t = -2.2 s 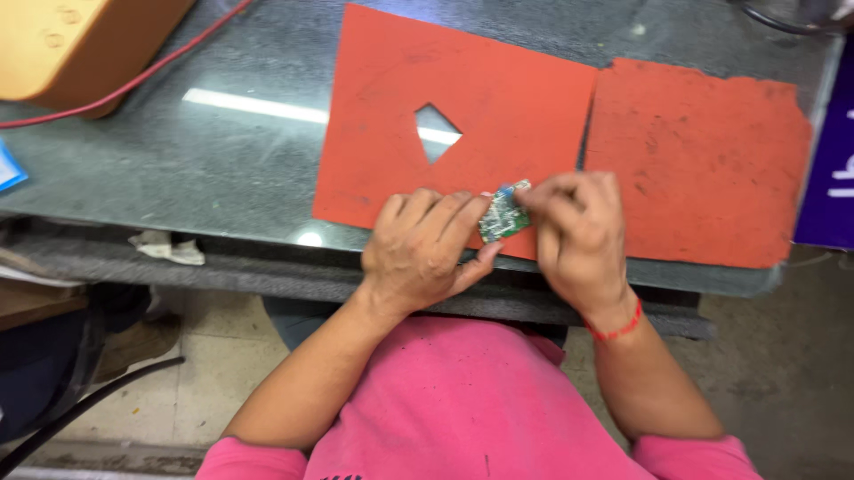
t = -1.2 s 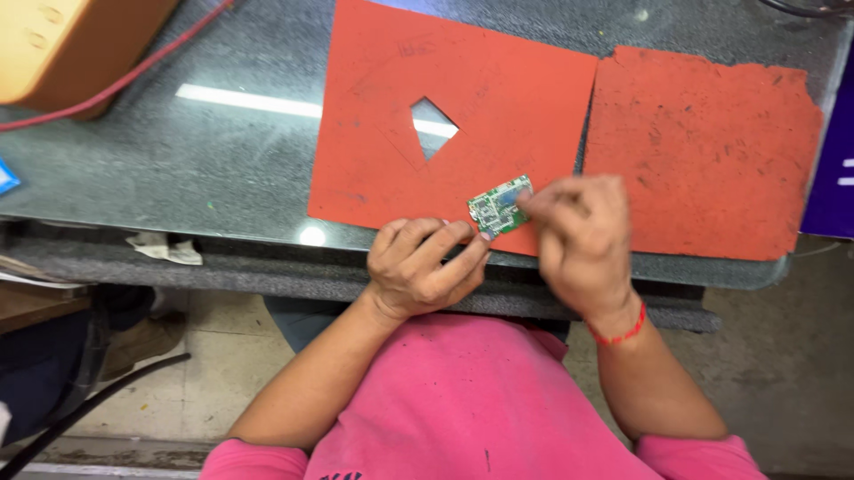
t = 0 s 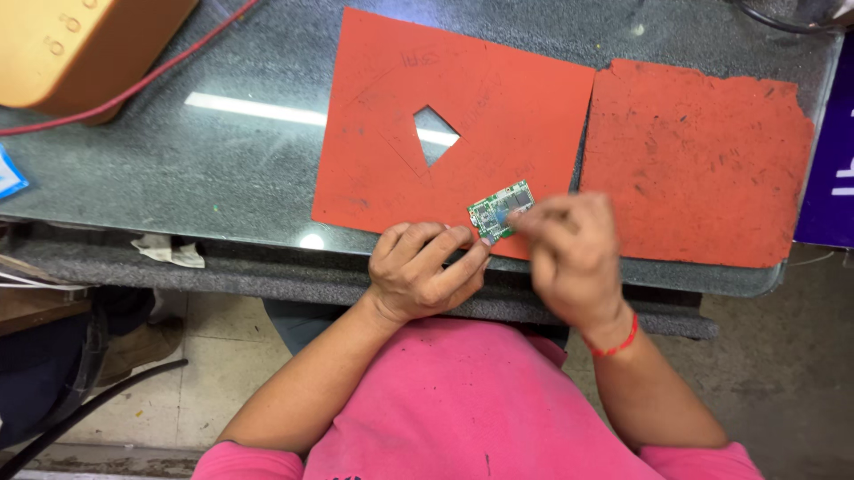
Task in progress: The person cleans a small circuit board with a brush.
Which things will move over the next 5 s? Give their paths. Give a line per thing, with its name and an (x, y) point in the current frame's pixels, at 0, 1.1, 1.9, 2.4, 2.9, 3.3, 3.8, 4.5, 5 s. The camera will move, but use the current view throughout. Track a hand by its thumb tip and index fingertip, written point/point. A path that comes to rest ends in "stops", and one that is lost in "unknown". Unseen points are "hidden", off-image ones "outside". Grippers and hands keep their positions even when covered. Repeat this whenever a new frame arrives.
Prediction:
toothbrush with blue head: (520, 220) (534, 202) (534, 200) (538, 201) (539, 202) (516, 232) (519, 224) (528, 214) (535, 205)
left hand: (479, 245)/(483, 242) (478, 248)/(483, 244) (478, 248)/(483, 244) (496, 252)/(480, 205) (494, 241)/(487, 201) stops
right hand: (535, 220)/(517, 212) (548, 228)/(525, 217) (547, 221)/(526, 210) (551, 222)/(530, 209) (551, 215)/(537, 208) (529, 231)/(512, 224) (534, 230)/(517, 223) (547, 222)/(527, 214) (548, 214)/(536, 205)

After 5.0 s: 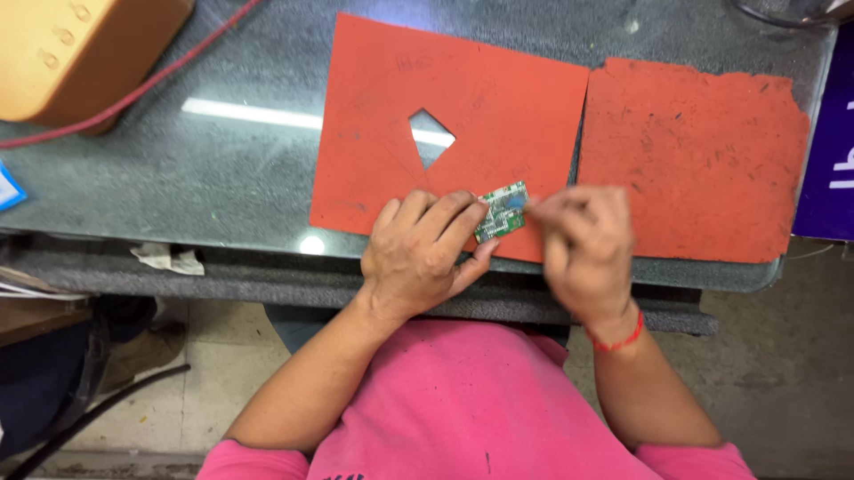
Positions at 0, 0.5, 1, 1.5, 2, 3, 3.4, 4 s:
toothbrush with blue head: (532, 204) (520, 221) (511, 232) (517, 231) (517, 229) (528, 199) (518, 214) (532, 196)
right hand: (546, 213)/(532, 204) (541, 219)/(524, 214) (537, 233)/(512, 222) (540, 232)/(521, 226) (533, 235)/(514, 226) (538, 221)/(516, 210) (526, 217)/(507, 205) (543, 217)/(522, 210)

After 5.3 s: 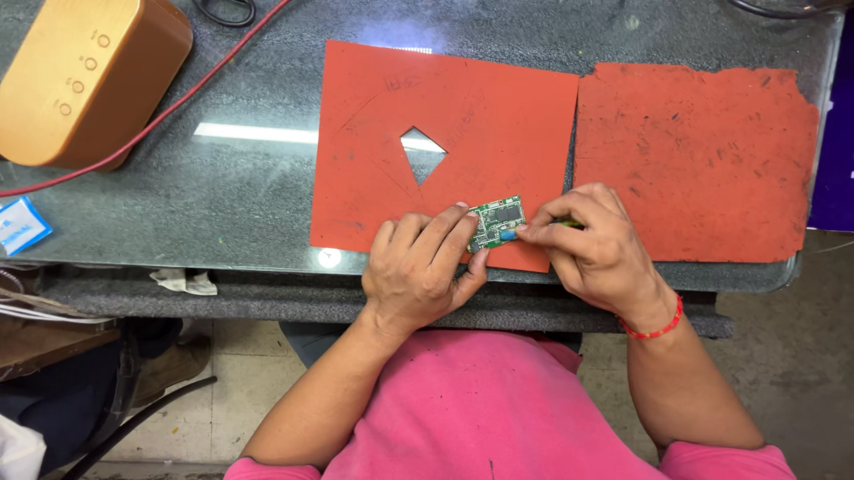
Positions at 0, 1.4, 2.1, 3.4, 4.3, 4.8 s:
toothbrush with blue head: (527, 231) (503, 205) (507, 230) (485, 221) (489, 210) (494, 229)
left hand: (480, 247)/(469, 214) (474, 266)/(476, 250) (480, 267)/(464, 225) (460, 267)/(465, 241) (465, 266)/(467, 241) (465, 258)/(457, 211)
right hand: (550, 226)/(529, 226) (514, 223)/(492, 216) (523, 234)/(506, 228) (508, 219)/(482, 216) (507, 217)/(485, 214) (516, 231)/(493, 229)

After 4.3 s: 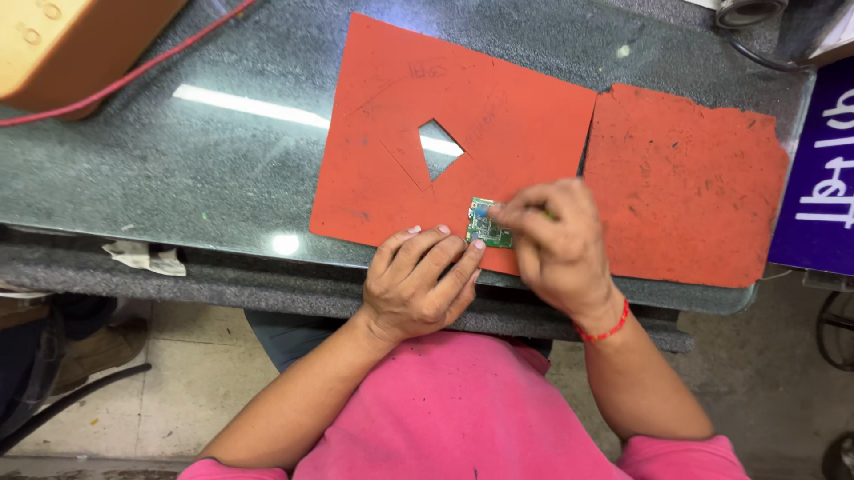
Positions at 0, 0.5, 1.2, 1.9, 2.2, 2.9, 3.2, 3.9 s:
small green circuit board: (496, 224) (498, 215) (497, 222) (499, 222) (505, 191) (501, 197) (502, 198) (497, 202)
toothbrush with blue head: (502, 212) (504, 232) (499, 226) (522, 226) (505, 208) (519, 209) (517, 213) (506, 207)
left hand: (473, 267)/(478, 242) (476, 259)/(475, 211) (486, 255)/(467, 197) (496, 248)/(466, 202) (481, 243)/(482, 220) (478, 248)/(483, 226) stops
right hand: (518, 221)/(498, 216) (526, 236)/(504, 232) (517, 239)/(499, 219) (518, 233)/(507, 217) (529, 213)/(507, 195) (524, 221)/(511, 204) (532, 222)/(516, 204) (513, 219)/(499, 200)

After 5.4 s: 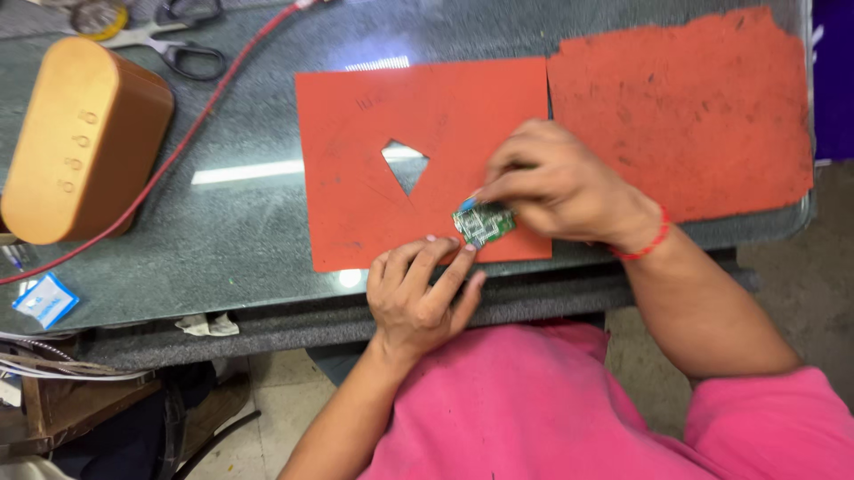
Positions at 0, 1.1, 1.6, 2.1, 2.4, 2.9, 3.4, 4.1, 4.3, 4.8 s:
small green circuit board: (486, 220) (466, 166) (463, 139) (465, 138) (466, 141) (466, 138) (476, 148) (472, 148) (465, 143) (463, 146)
toothbrush with blue head: (484, 197) (472, 164) (470, 134) (486, 136) (493, 121) (501, 115) (516, 127) (476, 122) (463, 114) (458, 123)
left hand: (479, 270)/(470, 243) (447, 201)/(457, 143) (440, 166)/(451, 112) (445, 167)/(444, 112) (445, 171)/(443, 116) (446, 167)/(449, 109) (449, 174)/(452, 117) (448, 180)/(450, 118) (445, 181)/(449, 109) (449, 180)/(449, 109)
right hand: (510, 200)/(484, 203) (506, 152)/(477, 159) (496, 114)/(478, 125) (515, 122)/(498, 126) (514, 126)/(499, 130) (523, 121)/(507, 126) (539, 135)/(519, 139) (503, 128)/(482, 135) (495, 122)/(470, 130) (494, 123)/(471, 135)

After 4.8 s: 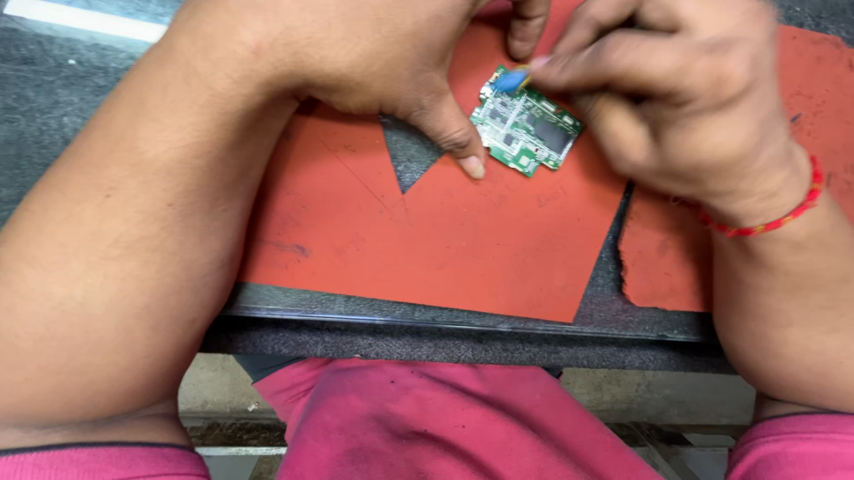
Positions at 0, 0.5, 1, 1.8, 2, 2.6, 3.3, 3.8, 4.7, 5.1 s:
small green circuit board: (524, 124) (529, 126) (527, 133) (527, 130) (523, 130) (540, 124) stops
toothbrush with blue head: (528, 76) (535, 122) (529, 129) (535, 134) (537, 156) (570, 94) (550, 74) (549, 66) (568, 117) (578, 145)
left hand: (481, 173)/(523, 45) (477, 169)/(527, 68) (467, 164)/(521, 71) (473, 168)/(507, 72) (473, 159)/(511, 71) (488, 168)/(542, 56) (475, 170)/(520, 67) (481, 166)/(538, 68) (478, 155)/(525, 73) (483, 156)/(531, 72)
right hand: (590, 98)/(547, 109) (573, 129)/(554, 135) (569, 130)/(553, 136) (590, 114)/(565, 128) (583, 136)/(564, 143) (602, 109)/(584, 112) (602, 74)/(568, 80) (590, 85)/(559, 92) (625, 98)/(607, 101) (630, 137)/(608, 139)

